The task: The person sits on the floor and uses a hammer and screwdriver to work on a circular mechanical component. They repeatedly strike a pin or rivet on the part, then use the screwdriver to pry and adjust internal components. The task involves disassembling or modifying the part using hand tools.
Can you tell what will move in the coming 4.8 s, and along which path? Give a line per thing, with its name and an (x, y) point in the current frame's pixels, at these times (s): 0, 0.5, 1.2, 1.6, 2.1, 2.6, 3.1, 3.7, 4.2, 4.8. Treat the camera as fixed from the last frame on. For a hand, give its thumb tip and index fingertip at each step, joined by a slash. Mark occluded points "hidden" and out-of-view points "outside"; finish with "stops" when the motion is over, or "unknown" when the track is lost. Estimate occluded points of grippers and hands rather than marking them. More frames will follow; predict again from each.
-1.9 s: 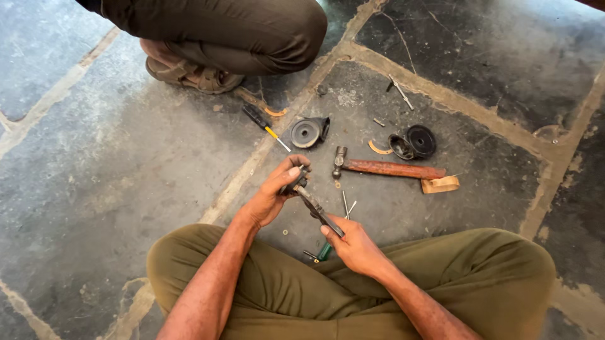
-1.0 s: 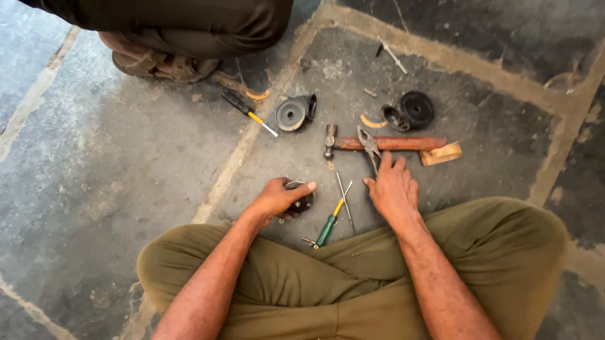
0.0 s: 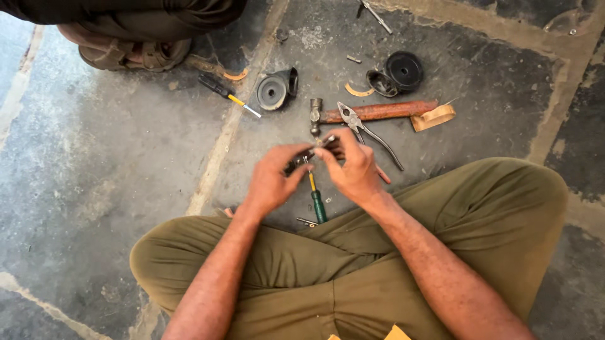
red-handled pliers: (360, 131) (360, 131) (358, 125) (353, 132) (340, 176) stops
wooden-handled ball-peen hammer: (369, 113) (369, 113) (369, 113) (369, 113) (362, 114) (351, 111) (330, 169) (353, 156) (346, 162) (318, 173)
thin metal punch rod: (320, 146) (275, 132) (307, 151) (303, 160) (293, 166) (283, 181) (254, 188) (281, 170) (276, 171) hidden
green-handled screwdriver: (317, 198) (314, 206) (353, 191) stops
left hand: (309, 168)/(306, 147) (291, 150)/(286, 142) (308, 162)/(307, 157) (305, 166)/(307, 161) (304, 166)/(305, 160) (305, 170)/(307, 163) (305, 165)/(306, 160) (304, 168)/(306, 160) (300, 167)/(306, 162) (302, 164)/(305, 156)
right hand: (317, 150)/(326, 138) (309, 200)/(311, 180) (351, 159)/(364, 136) (356, 155)/(364, 125) (361, 137)/(361, 108) (353, 126)/(360, 101) (326, 192)/(326, 154) (347, 176)/(355, 139) (344, 189)/(349, 147) (317, 190)/(316, 150)

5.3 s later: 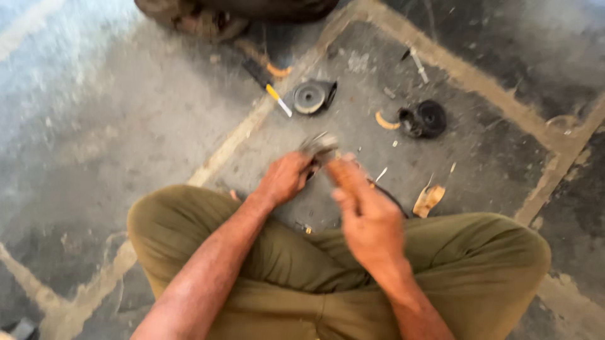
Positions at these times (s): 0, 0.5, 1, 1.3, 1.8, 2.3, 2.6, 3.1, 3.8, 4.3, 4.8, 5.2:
round dark metal component: (309, 172) (312, 168) (307, 164) (308, 164) (308, 164) (301, 165) (304, 164) (302, 161) (303, 160) (297, 160) stops
wooden-handled ball-peen hammer: (343, 174) (365, 166) (362, 178) (373, 174) (365, 178) (327, 170) (334, 169) (332, 159) (345, 164) (330, 157) (354, 151) (364, 158)
thin metal punch rod: hidden (312, 158) (307, 159) (307, 157) (305, 155) (297, 155) (301, 152) (298, 149) (301, 152) (292, 150) (289, 141) (289, 146)
left hand: (314, 168)/(314, 162) (316, 170)/(315, 166) (315, 171)/(315, 169) (316, 170)/(314, 168) (313, 167)/(311, 167) (310, 165)/(310, 164) (312, 165)/(307, 166) (311, 161)/(305, 161) (312, 162)/(310, 161) (307, 156)/(303, 155) stops
right hand: (338, 190)/(350, 157) (360, 181)/(372, 152) (351, 194)/(367, 161) (365, 198)/(385, 165) (345, 186)/(363, 153) (329, 186)/(340, 153) (334, 178)/(351, 143) (331, 173)/(344, 145) (340, 173)/(352, 147) (333, 167)/(345, 137) (351, 172)/(366, 148) (359, 170)/(375, 146)

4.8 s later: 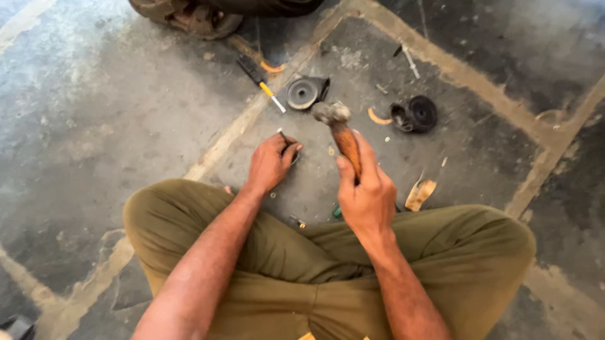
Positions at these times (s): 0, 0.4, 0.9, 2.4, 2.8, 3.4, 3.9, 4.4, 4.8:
round dark metal component: (289, 151) (292, 154) (285, 148) (281, 141) stops
wooden-handled ball-peen hammer: (347, 144) (357, 150) (353, 151) (364, 159) (364, 161) (347, 155) (332, 156) (338, 165) (353, 174)
thin metal punch rod: (283, 136) (283, 141) (301, 154) (298, 153) (288, 143) (288, 142) (284, 141) (292, 139) (290, 143)
left hand: (298, 149)/(296, 147) (299, 148)/(296, 147) (305, 160)/(300, 155) (302, 155)/(298, 150) (299, 152)/(292, 148) stops
right hand: (343, 165)/(359, 140) (351, 162)/(367, 138) (349, 163)/(364, 139) (359, 170)/(377, 144) (358, 172)/(375, 144) (336, 169)/(353, 137) (329, 171)/(346, 137) (328, 179)/(347, 147) (329, 175)/(345, 141)

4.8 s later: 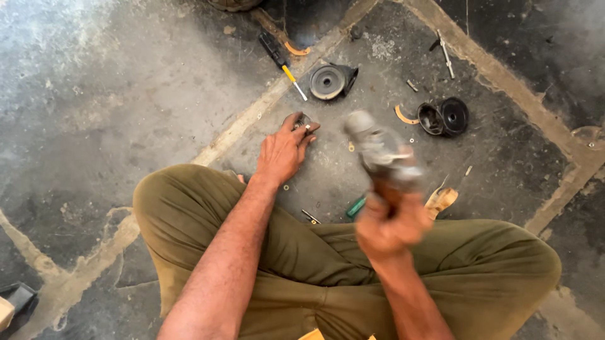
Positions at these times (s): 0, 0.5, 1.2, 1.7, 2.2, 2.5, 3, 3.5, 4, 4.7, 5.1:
wooden-handled ball-peen hammer: (386, 179) (330, 149) (372, 152) (392, 154) (389, 154) (389, 152) (385, 173) (375, 152) (378, 160) (357, 149) (359, 154)
left hand: (311, 139)/(313, 128) (309, 134)/(302, 135) (304, 126)/(302, 120) (309, 130)/(308, 123) (315, 140)/(311, 134) (315, 142)/(308, 136) (313, 137)/(307, 133) (316, 139)/(316, 134) (314, 141)/(308, 134) (309, 137)/(308, 129) (310, 134)/(307, 126)
right hand: (357, 175)/(383, 141) (328, 163)/(346, 127) (365, 168)/(386, 142) (384, 166)/(403, 144) (382, 167)/(401, 145) (382, 167)/(401, 145) (371, 181)/(401, 150) (367, 164)/(388, 137) (372, 173)/(393, 145) (354, 166)/(374, 135) (353, 171)/(375, 136)

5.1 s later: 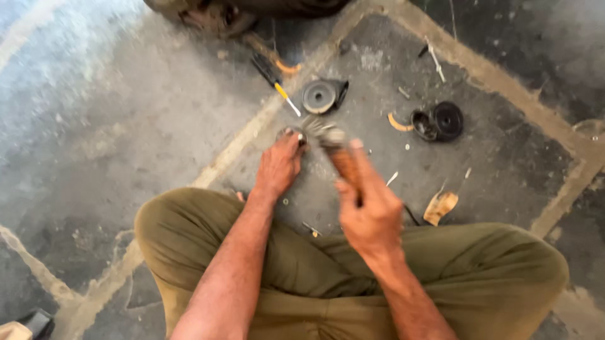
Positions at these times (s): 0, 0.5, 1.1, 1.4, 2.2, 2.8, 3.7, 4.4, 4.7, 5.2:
round dark metal component: (292, 138) (287, 138) (283, 142) (284, 139) (283, 134) (284, 133) (281, 131) (290, 139) stops
wooden-handled ball-peen hammer: (343, 164) (365, 172) (317, 167) (365, 135) (358, 159) (333, 160) (318, 143) (345, 153) (346, 154) (316, 159)
thin metal punch rod: (301, 138) (298, 134) (286, 137) (290, 130) (295, 140) (286, 131) (281, 130) (292, 133) (291, 138) (291, 140)
left hand: (302, 147)/(298, 140) (302, 147)/(296, 141) (288, 146)/(287, 133) (296, 144)/(291, 140) (301, 145)/(298, 140) (295, 141)/(291, 135) (291, 141)/(287, 135) (304, 146)/(296, 143) stops
right hand: (339, 181)/(356, 147) (348, 181)/(368, 148) (317, 175)/(329, 143) (358, 161)/(383, 122) (353, 171)/(370, 142) (333, 174)/(349, 141) (313, 163)/(326, 126) (341, 166)/(357, 138) (343, 166)/(358, 138) (318, 172)/(331, 136)

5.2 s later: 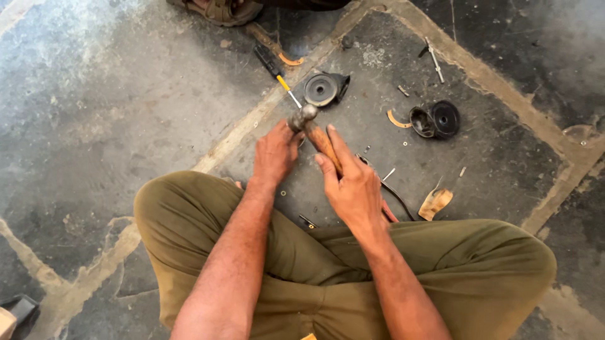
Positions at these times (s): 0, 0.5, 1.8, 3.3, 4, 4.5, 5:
round dark metal component: (292, 132) (293, 135) (298, 144) stops
wooden-handled ball-peen hammer: (322, 144) (353, 139) (351, 143) (339, 142) (343, 143) stops
thin metal punch rod: (294, 129) (294, 132) (323, 150) hidden (284, 149) (298, 147) (296, 136)
left hand: (303, 133)/(300, 129) (307, 135)/(304, 133) (294, 148)/(299, 133) (299, 145)/(299, 141) (300, 155)/(300, 145) (306, 156)/(303, 150) (306, 148)/(300, 144)
right hand: (323, 158)/(338, 122) (344, 144)/(358, 118) (333, 166)/(337, 155) (326, 145)/(340, 126) (340, 159)/(352, 139) stops

